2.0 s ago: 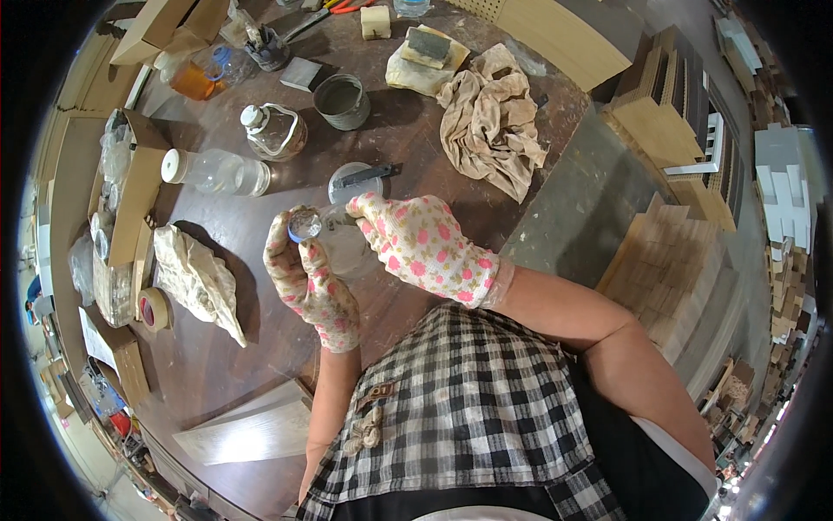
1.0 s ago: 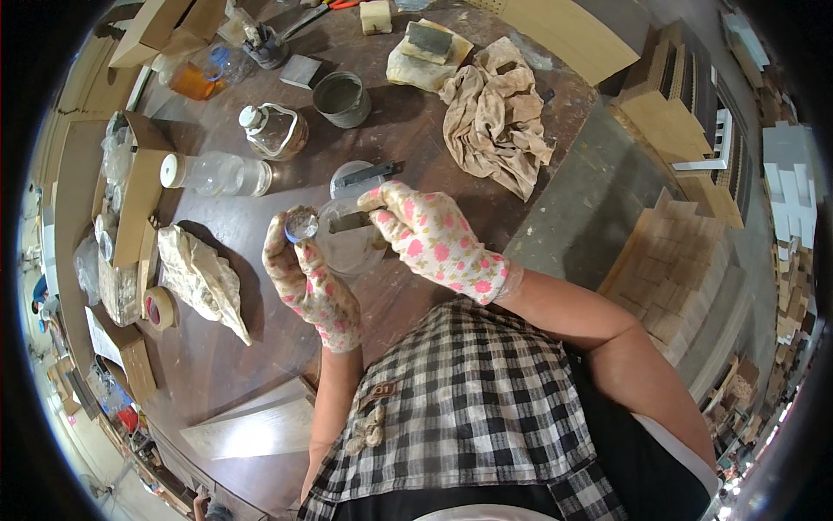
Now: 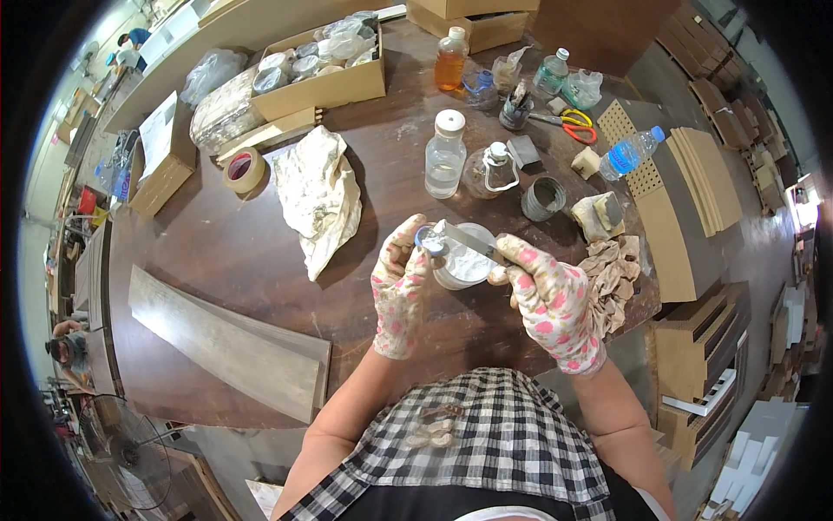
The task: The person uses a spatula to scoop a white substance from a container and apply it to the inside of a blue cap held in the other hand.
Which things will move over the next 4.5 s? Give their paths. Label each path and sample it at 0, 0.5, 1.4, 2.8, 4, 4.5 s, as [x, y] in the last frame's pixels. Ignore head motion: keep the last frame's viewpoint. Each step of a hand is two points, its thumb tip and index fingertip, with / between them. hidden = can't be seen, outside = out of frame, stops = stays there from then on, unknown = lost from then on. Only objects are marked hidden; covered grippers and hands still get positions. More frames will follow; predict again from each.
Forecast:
small blue bottle cap: [431, 240] [451, 257] [457, 282] [450, 239] [445, 239] [443, 234]
flat metal spatula: [470, 241] [478, 273] [482, 289] [483, 240] [478, 238] [477, 243]
left hand: [423, 247]/[417, 220] [440, 262]/[446, 233] [442, 286]/[455, 262] [451, 251]/[443, 222] [447, 250]/[440, 223] [439, 240]/[441, 217]
right hand: [510, 279]/[503, 246] [536, 303]/[505, 289] [536, 308]/[512, 291] [522, 255]/[510, 230] [525, 252]/[508, 234] [528, 272]/[506, 260]

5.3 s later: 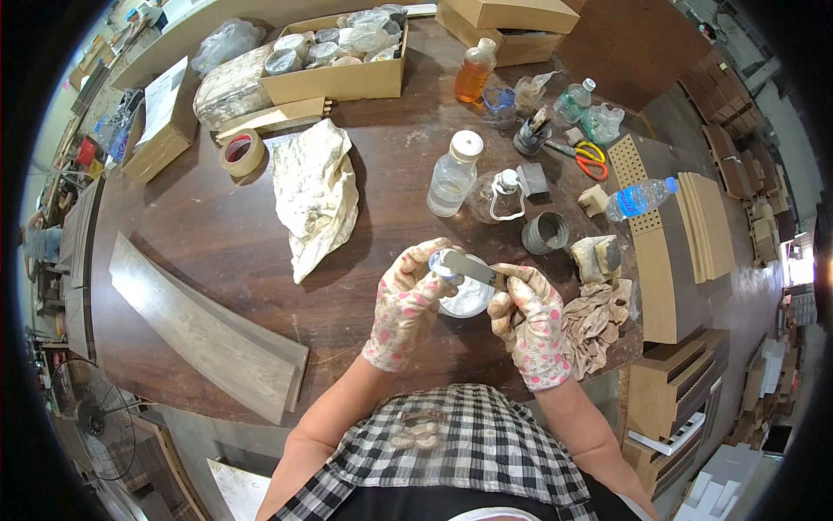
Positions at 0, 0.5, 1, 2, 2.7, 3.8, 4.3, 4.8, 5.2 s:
small blue bottle cap: [445, 266] [447, 269] [443, 270] [434, 265] [436, 267] [417, 266] [422, 267] [445, 270] [438, 272]
flat metal spatula: [471, 268] [498, 262] [484, 263] [464, 269] [463, 269] [440, 270] [451, 272] [465, 273] [460, 273]
left hand: [440, 273]/[443, 241] [436, 278]/[439, 249] [439, 280]/[440, 253] [434, 279]/[424, 250] [437, 281]/[425, 250] [417, 273]/[413, 247] [414, 275]/[412, 246] [439, 277]/[443, 250] [423, 277]/[440, 252]
right hand: [515, 280]/[502, 271] [556, 269]/[539, 255] [538, 273]/[519, 258] [514, 282]/[492, 262] [493, 283]/[481, 266] [469, 308]/[457, 268] [479, 301]/[462, 266] [507, 292]/[485, 266] [502, 291]/[481, 274]

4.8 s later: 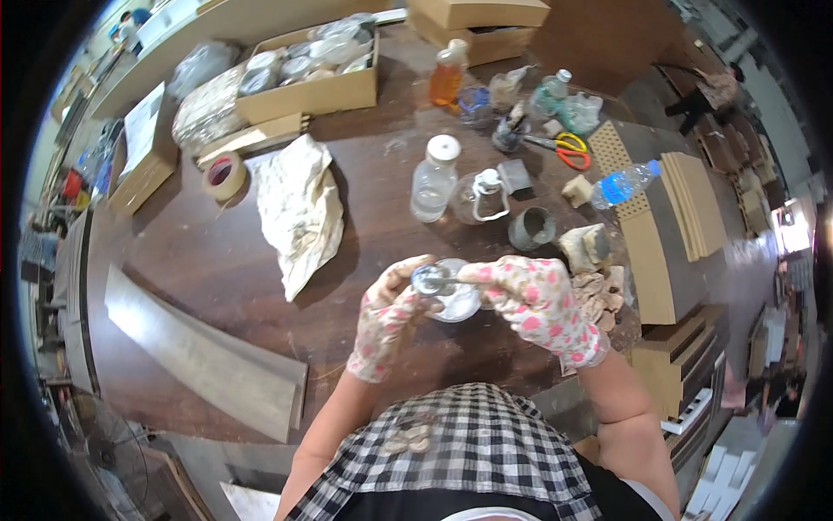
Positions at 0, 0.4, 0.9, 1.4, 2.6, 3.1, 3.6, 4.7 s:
small blue bottle cap: [428, 279] [421, 282] [425, 282] [420, 277] [408, 277] [414, 304] [409, 339] [404, 333]
flat metal spatula: [448, 280] [443, 281] [435, 288] [440, 276] [437, 287] [448, 305] [441, 335] [438, 337]
left hand: [422, 287]/[425, 259] [406, 288]/[422, 261] [407, 286]/[428, 261] [406, 286]/[420, 259] [397, 287]/[407, 256] [404, 324]/[410, 276] [402, 354]/[404, 308] [394, 342]/[399, 307]
right hand: [491, 295]/[466, 272] [486, 294]/[463, 280] [483, 297]/[460, 283] [489, 301]/[457, 275] [480, 314]/[454, 304] [486, 316]/[469, 303] [496, 347]/[472, 332] [482, 348]/[460, 335]

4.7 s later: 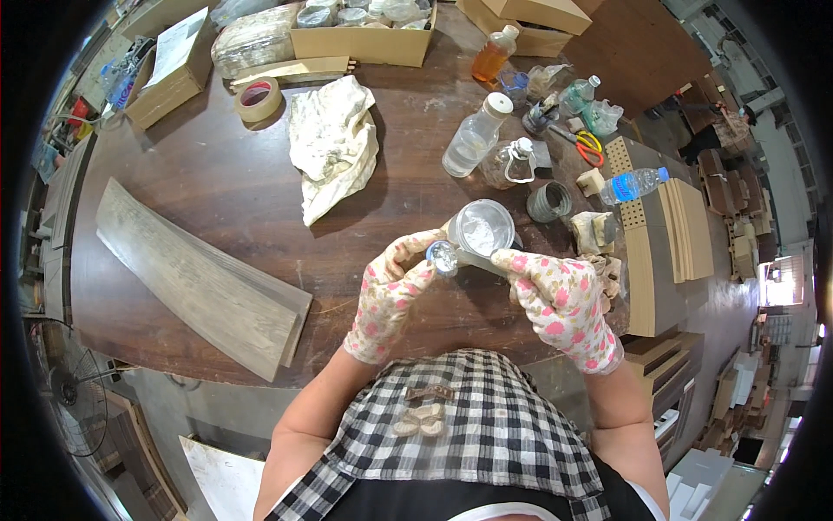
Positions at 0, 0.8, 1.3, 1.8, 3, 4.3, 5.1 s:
small blue bottle cap: [442, 258] [444, 256] [444, 258] [438, 265] [428, 301] [426, 274] [427, 272]
flat metal spatula: [480, 262] [463, 261] [471, 256] [451, 268] [444, 294] [443, 273] [439, 278]
left hand: [434, 262]/[438, 234] [436, 263]/[438, 232] [434, 261]/[451, 237] [417, 261]/[450, 252] [405, 284]/[436, 286] [412, 265]/[439, 259] [412, 266]/[434, 256]
right hand: [520, 279]/[504, 261] [508, 279]/[490, 265] [511, 274]/[494, 262] [499, 275]/[479, 267] [486, 291]/[471, 282] [489, 290]/[467, 269] [485, 284]/[464, 269]

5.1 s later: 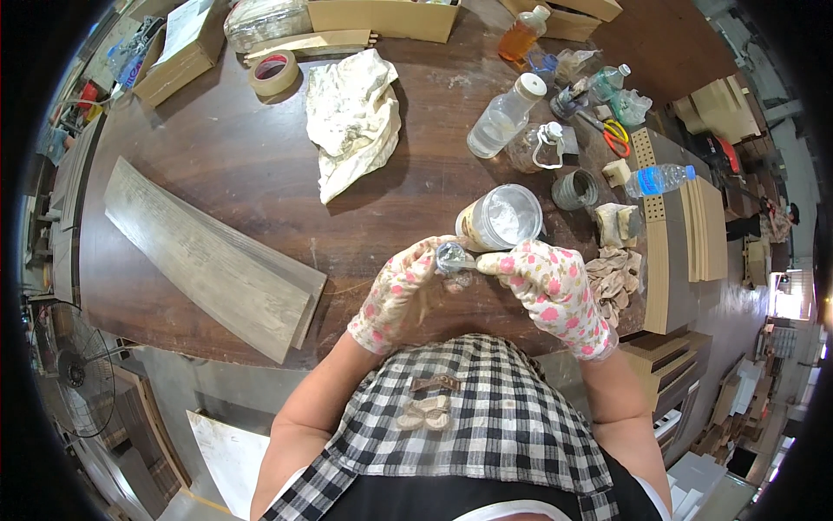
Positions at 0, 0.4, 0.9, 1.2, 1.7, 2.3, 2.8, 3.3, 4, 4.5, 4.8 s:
small blue bottle cap: [450, 257] [451, 259] [448, 249] [447, 250] [444, 246] [442, 240] [437, 239] [444, 249] stops
flat metal spatula: [463, 264] [471, 258] [470, 253] [467, 247] [473, 253] [477, 254] [502, 255] [467, 249] [474, 245] [462, 247] [474, 239]
left hand: [435, 250]/[458, 240] [436, 253]/[459, 240] [435, 254]/[449, 229] [435, 256]/[447, 230] [437, 254]/[445, 227] [430, 242]/[438, 218] [424, 245]/[431, 215] [429, 249]/[445, 229] stops
right hand: [510, 273]/[491, 258] [508, 273]/[489, 256] [510, 280]/[489, 255] [513, 265]/[493, 250] [506, 274]/[488, 249] [517, 288]/[501, 261] [534, 264]/[518, 254] [519, 270]/[495, 254] [517, 262]/[498, 245] [508, 255]/[493, 240] [518, 247]/[501, 236]

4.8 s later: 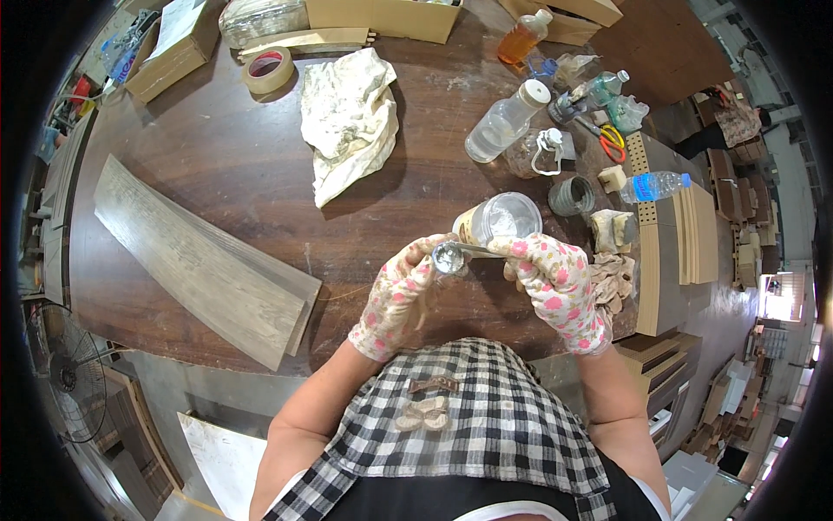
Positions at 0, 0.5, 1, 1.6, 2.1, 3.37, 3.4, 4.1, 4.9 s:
right hand: [519, 258]/[503, 246] [512, 269]/[492, 251] [516, 262]/[504, 252] [512, 270]/[498, 258] stops

